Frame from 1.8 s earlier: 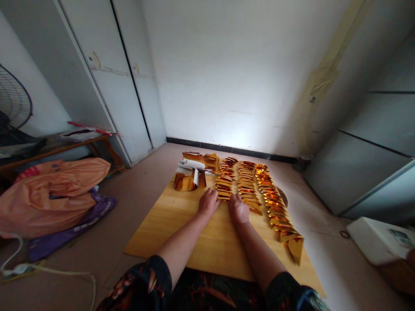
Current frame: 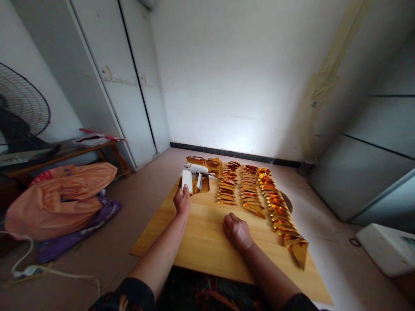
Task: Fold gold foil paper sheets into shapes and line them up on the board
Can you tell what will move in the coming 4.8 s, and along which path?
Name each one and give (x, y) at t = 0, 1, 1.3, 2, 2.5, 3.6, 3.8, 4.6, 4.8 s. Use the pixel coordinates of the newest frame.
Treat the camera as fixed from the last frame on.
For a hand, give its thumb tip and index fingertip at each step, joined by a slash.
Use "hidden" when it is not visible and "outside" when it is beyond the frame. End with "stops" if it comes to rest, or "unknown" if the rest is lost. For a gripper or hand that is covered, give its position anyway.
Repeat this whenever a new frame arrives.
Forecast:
gold foil sheet with white back: (187, 181) (211, 207) (216, 213) (215, 242) (217, 233) (219, 222) stops
left hand: (185, 185)/(188, 187) (203, 213)/(216, 211) (208, 225)/(217, 218) (204, 236)/(213, 222) (207, 228)/(211, 220) (212, 222)/(215, 214) (212, 221)/(212, 207) (212, 218)/(212, 205) (210, 215)/(211, 204)
right hand: (226, 221)/(226, 225) (229, 219)/(229, 216) (221, 217)/(222, 207) (227, 221)/(227, 206) (215, 256)/(213, 231) (227, 222)/(226, 211) (224, 219)/(225, 212) (227, 222)/(225, 216) (225, 219)/(225, 218)

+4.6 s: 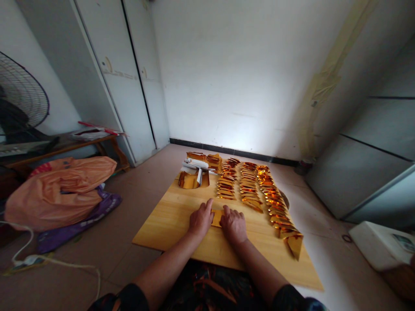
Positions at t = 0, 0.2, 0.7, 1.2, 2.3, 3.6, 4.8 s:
gold foil sheet with white back: (217, 219) (217, 218) (216, 217) (217, 217) (222, 213) (224, 212) (225, 207)
left hand: (211, 212)/(211, 200) (209, 209)/(210, 199) (206, 212)/(210, 202) (210, 213)/(213, 213) (219, 214)/(217, 212) (214, 215)/(221, 207) (218, 204)/(215, 208)
right hand: (226, 216)/(224, 210) (223, 213)/(224, 212) (225, 217)/(224, 210) (225, 216)/(224, 211) (228, 217)/(227, 220) (237, 221)/(231, 218) (232, 207)/(233, 212)

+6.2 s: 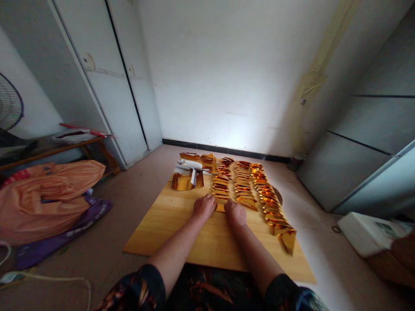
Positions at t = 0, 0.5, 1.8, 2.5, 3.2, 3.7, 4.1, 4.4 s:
left hand: (215, 203)/(214, 203) (215, 203)/(214, 203) (212, 203)/(212, 203) (213, 206)/(212, 205) (211, 208)/(212, 208) (205, 211)/(211, 208) stops
right hand: (229, 204)/(228, 207) (228, 204)/(228, 206) (228, 207)/(226, 208) (225, 210)/(222, 210) (228, 212)/(225, 210) (233, 211)/(229, 204) stops

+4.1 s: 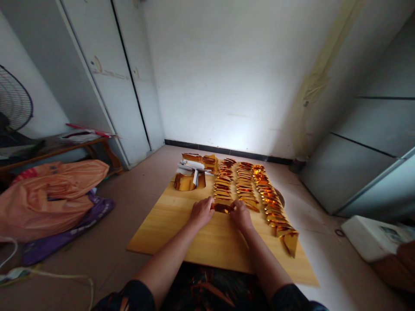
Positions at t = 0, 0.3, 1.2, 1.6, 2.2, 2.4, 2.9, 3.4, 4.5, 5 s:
left hand: (212, 210)/(214, 204) (209, 210)/(212, 210) (213, 210)/(213, 213) (214, 212)/(214, 216) (213, 207)/(214, 211) (214, 206)/(213, 209) stops
right hand: (234, 211)/(231, 209) (235, 214)/(231, 212) (232, 212)/(228, 208) (226, 213)/(223, 213) (230, 209)/(226, 209) (231, 207)/(228, 206) (231, 208)/(231, 208) (231, 208)/(231, 209) (225, 210)/(229, 209) (235, 211)/(231, 209)

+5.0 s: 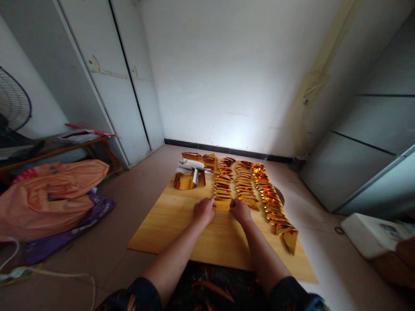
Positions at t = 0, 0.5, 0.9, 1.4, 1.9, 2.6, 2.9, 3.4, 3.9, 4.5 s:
gold foil sheet with white back: (222, 205) (223, 205) (223, 208) (224, 207) (224, 207) (222, 213) (223, 214) (222, 214) (221, 216) (219, 217)
left hand: (212, 206)/(214, 207) (213, 209)/(215, 204) (212, 212)/(215, 211) (215, 212)/(212, 208) (215, 212)/(216, 208) (210, 218)/(217, 214) (218, 215)/(215, 217) (216, 215)/(215, 215) (216, 215)/(215, 215) (217, 214)/(219, 216)
right hand: (234, 209)/(231, 208) (236, 208)/(232, 207) (235, 212)/(231, 214) (235, 214)/(235, 208) (234, 214)/(232, 207) (236, 217)/(230, 219) (231, 213)/(231, 218) (229, 213)/(227, 200) (227, 210)/(226, 213) (224, 217)/(221, 215)

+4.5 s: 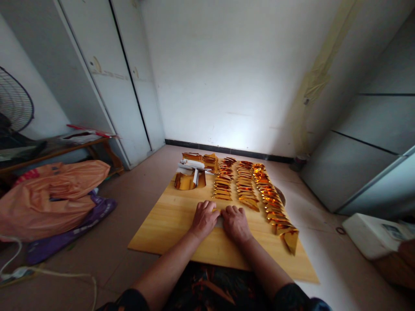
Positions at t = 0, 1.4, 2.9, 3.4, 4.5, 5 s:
left hand: (217, 215)/(219, 217) (220, 223)/(217, 221) (219, 225)/(219, 222) (221, 224)/(219, 222) (217, 223)/(220, 219) (210, 220)/(217, 221)
right hand: (225, 217)/(222, 215) (228, 225)/(228, 229) (227, 222)/(227, 224) (227, 222)/(228, 222) (230, 222)/(227, 224) (223, 230)/(221, 229)

